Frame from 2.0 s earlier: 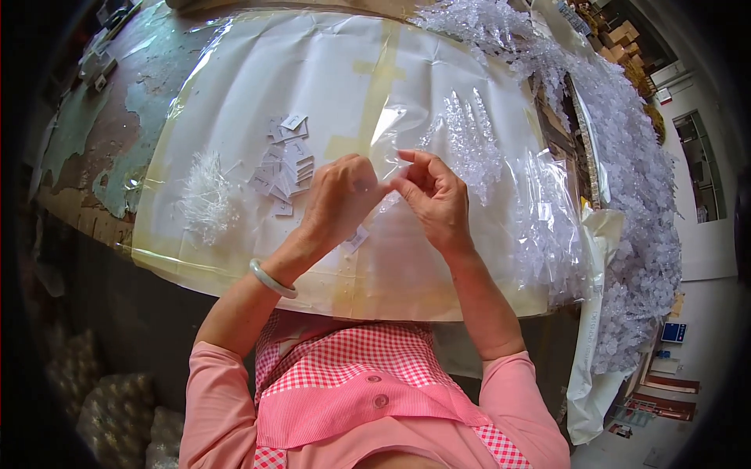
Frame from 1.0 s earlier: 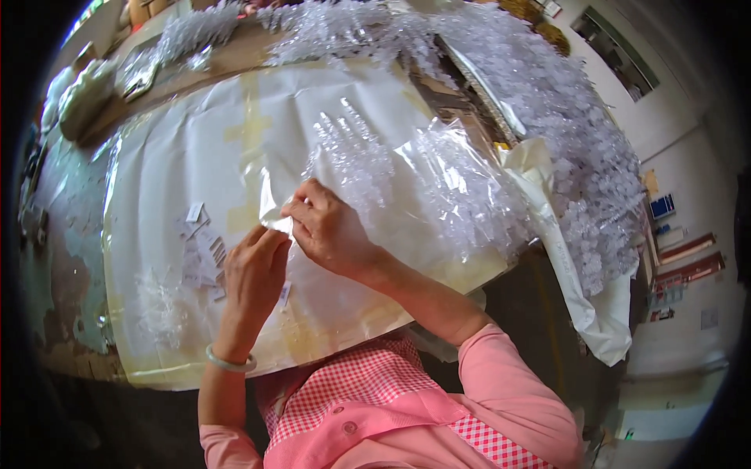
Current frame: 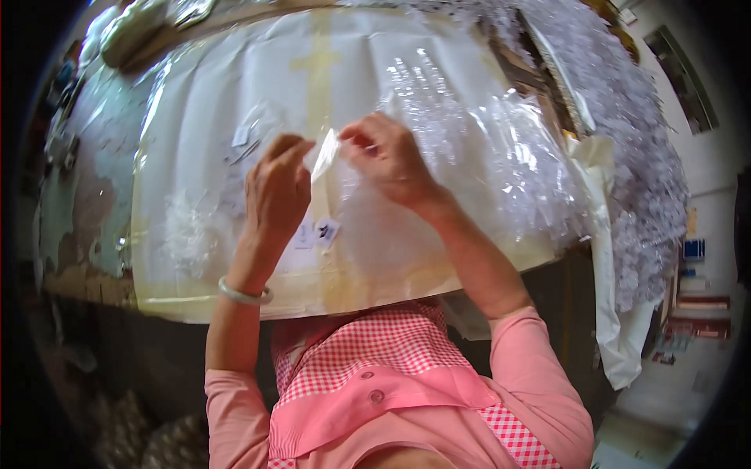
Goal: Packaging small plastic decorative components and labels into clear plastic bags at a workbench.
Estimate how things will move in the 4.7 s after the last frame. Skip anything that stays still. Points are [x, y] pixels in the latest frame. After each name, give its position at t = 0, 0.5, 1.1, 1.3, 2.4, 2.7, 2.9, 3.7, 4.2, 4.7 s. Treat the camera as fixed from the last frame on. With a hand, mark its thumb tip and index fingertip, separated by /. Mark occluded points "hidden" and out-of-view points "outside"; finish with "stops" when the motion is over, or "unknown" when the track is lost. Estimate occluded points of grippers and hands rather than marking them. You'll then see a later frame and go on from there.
clear plastic bag: [287, 141] [264, 135] [283, 140] [294, 143] [349, 106] [359, 106] [378, 102] [364, 123] [337, 137] [339, 152]
clear plastic icicle ornament: hidden hidden [409, 223] [402, 223] [378, 143] [377, 133] [392, 120] [374, 136] [357, 152] [348, 161]
small white barcode tag: [327, 230] [326, 229] [437, 342] [402, 297] [413, 261] [414, 260] [413, 261] [409, 262] [414, 262] [400, 264]
left hand: [301, 163]/[317, 147] [302, 156]/[305, 134] [345, 158]/[349, 138] [356, 169]/[373, 147] [379, 186]/[382, 178] [406, 195]/[411, 188] [396, 190]/[400, 185] [361, 134]/[363, 113] [360, 142]/[369, 140] [332, 130]/[346, 134]
right hand: [357, 144]/[355, 136] [377, 203]/[371, 180] [501, 319]/[467, 273] [464, 283]/[438, 255] [432, 192]/[428, 186] [421, 196]/[420, 177] [434, 190]/[430, 167] [435, 206]/[426, 184] [433, 197]/[427, 188] [407, 209]/[399, 194]

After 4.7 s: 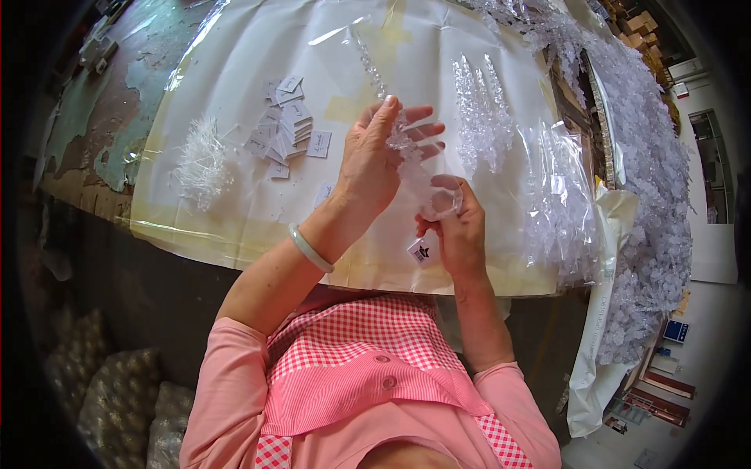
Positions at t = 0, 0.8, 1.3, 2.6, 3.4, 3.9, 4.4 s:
clear plastic bag: [393, 123] [367, 129] [375, 134] [404, 172] [402, 166] [339, 124] [324, 124]
clear plastic icicle ornament: [399, 135] [369, 131] [376, 135] [404, 169] [405, 171] [348, 130] [340, 133]
small white barcode tag: [420, 251] [419, 250] [434, 236] hidden hidden hidden hidden
left hand: [395, 99]/[404, 108] [367, 99]/[371, 107] [376, 104]/[381, 114] [397, 154]/[416, 148] [446, 199]/[437, 175] [369, 117]/[359, 113] [354, 106]/[350, 104]
right hand: [441, 200]/[437, 182] [439, 247]/[440, 230] [452, 226]/[450, 216] [461, 215]/[471, 205] [462, 215]/[467, 209] [428, 187]/[445, 164] [417, 159]/[426, 154]

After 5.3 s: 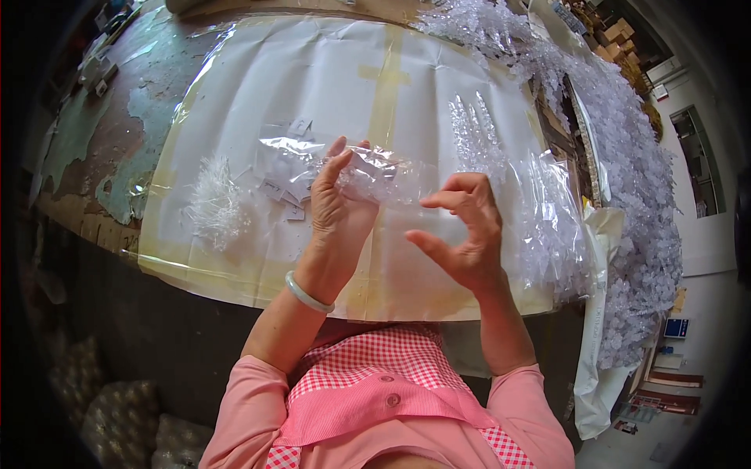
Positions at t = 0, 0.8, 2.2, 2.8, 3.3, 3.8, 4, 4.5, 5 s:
clear plastic bag: [349, 168] [386, 154] hidden hidden hidden hidden hidden hidden hidden
clear plastic icicle ornament: [356, 172] [400, 176] hidden hidden hidden hidden hidden hidden hidden
small white barcode tag: [343, 237] [343, 237] [345, 237] [336, 244] [331, 248] [342, 248] [330, 242] hidden hidden
left hand: [356, 151]/[348, 138] [415, 199]/[423, 176] [346, 272]/[350, 258] [344, 255]/[339, 232] [327, 245]/[323, 226] [333, 249]/[326, 225] [332, 251]/[324, 235] [271, 253]/[266, 251] [269, 242]/[267, 240]
right hand: [423, 224]/[441, 203] [435, 232]/[435, 186] [363, 239]/[360, 215] [362, 251]/[361, 227] [354, 251]/[355, 225] [349, 248]/[344, 234] [340, 250]/[339, 235] [272, 205]/[277, 194] [350, 237]/[357, 235]

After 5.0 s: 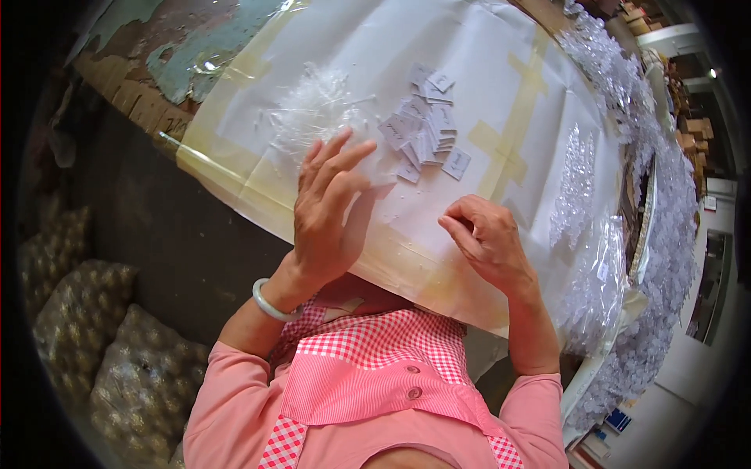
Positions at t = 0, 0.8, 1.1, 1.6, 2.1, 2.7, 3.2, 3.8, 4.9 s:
small white barcode tag: hidden [478, 287] [474, 245] [484, 256] [482, 249] [509, 260] [528, 268] [526, 290] [524, 299]
thin white tag fastener: hidden [479, 262] [498, 243] [492, 250] [484, 249] [485, 249] hidden hidden hidden
left hand: [373, 190]/[375, 188] [479, 277]/[478, 278] [473, 233]/[474, 239] [488, 250]/[484, 249] [483, 254]/[475, 250] [470, 256]/[483, 251] [528, 238]/[564, 234] [577, 224]/[591, 198] [496, 169]/[485, 157]
right hand: [453, 219]/[459, 219] [491, 252]/[481, 250] [511, 253]/[512, 247] [505, 256]/[509, 257] [500, 256]/[505, 258] [496, 256]/[499, 255] [533, 279]/[536, 274] [530, 298]/[535, 296] [530, 306]/[535, 303]

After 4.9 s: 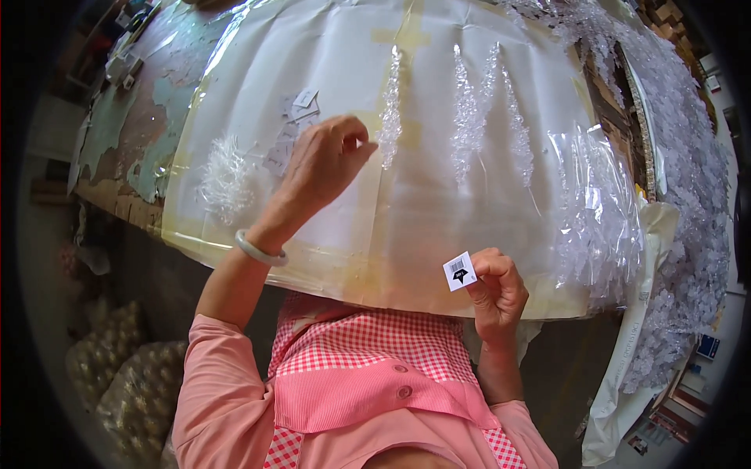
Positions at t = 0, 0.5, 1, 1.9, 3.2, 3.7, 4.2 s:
small white barcode tag: [460, 271] [437, 276] [393, 220] [370, 234] hidden [386, 229] [381, 226]
clear plastic icicle ornament: [391, 115] [391, 115] [385, 123] [375, 123] [378, 139] stops
left hand: [378, 149]/[365, 143] [390, 203]/[380, 198] [376, 219]/[378, 220] [365, 222]/[368, 218] [375, 231]/[381, 226] [377, 226]/[368, 215] [379, 231]/[367, 222]
right hand: [470, 277]/[479, 273] [447, 284]/[458, 278] [412, 225]/[415, 221] [386, 219]/[387, 214] [398, 227]/[393, 219] [405, 226]/[402, 216] [399, 237]/[394, 229]

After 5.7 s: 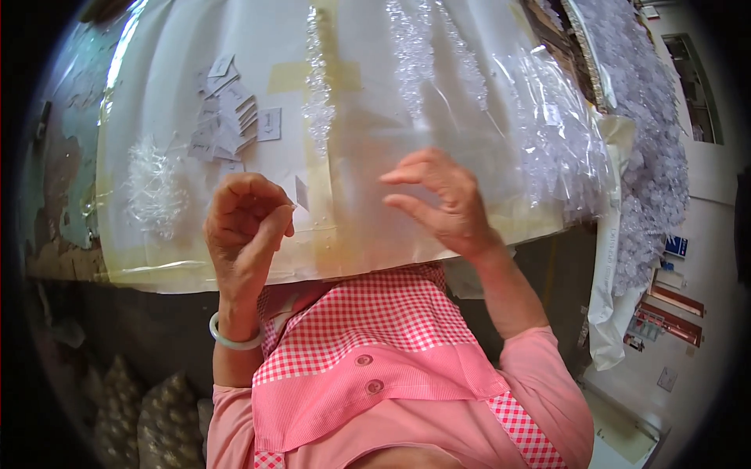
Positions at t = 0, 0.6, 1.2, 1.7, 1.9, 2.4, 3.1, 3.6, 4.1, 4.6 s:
small white barcode tag: [299, 193] [302, 205] [306, 215] stops
clear plastic bag: hidden hidden [385, 159] [388, 144] [395, 152] [344, 90] [256, 55] [256, 68] [247, 72] [249, 71]
left hand: [296, 212]/[277, 193] [291, 212]/[290, 201] [403, 245]/[403, 240] [417, 203]/[411, 180] [425, 160]/[410, 147] [319, 54]/[324, 58] [297, 137]/[254, 88] [291, 106]/[282, 108] [291, 106]/[295, 103] [279, 121]/[292, 109]
right hand: [397, 208]/[392, 186] [421, 195]/[415, 143] [431, 170]/[435, 162] [433, 157]/[440, 155] [439, 163]/[447, 154] [446, 161]/[445, 152] [309, 55]/[316, 49] [321, 61]/[332, 70] [300, 88]/[317, 93] [319, 74]/[335, 78]

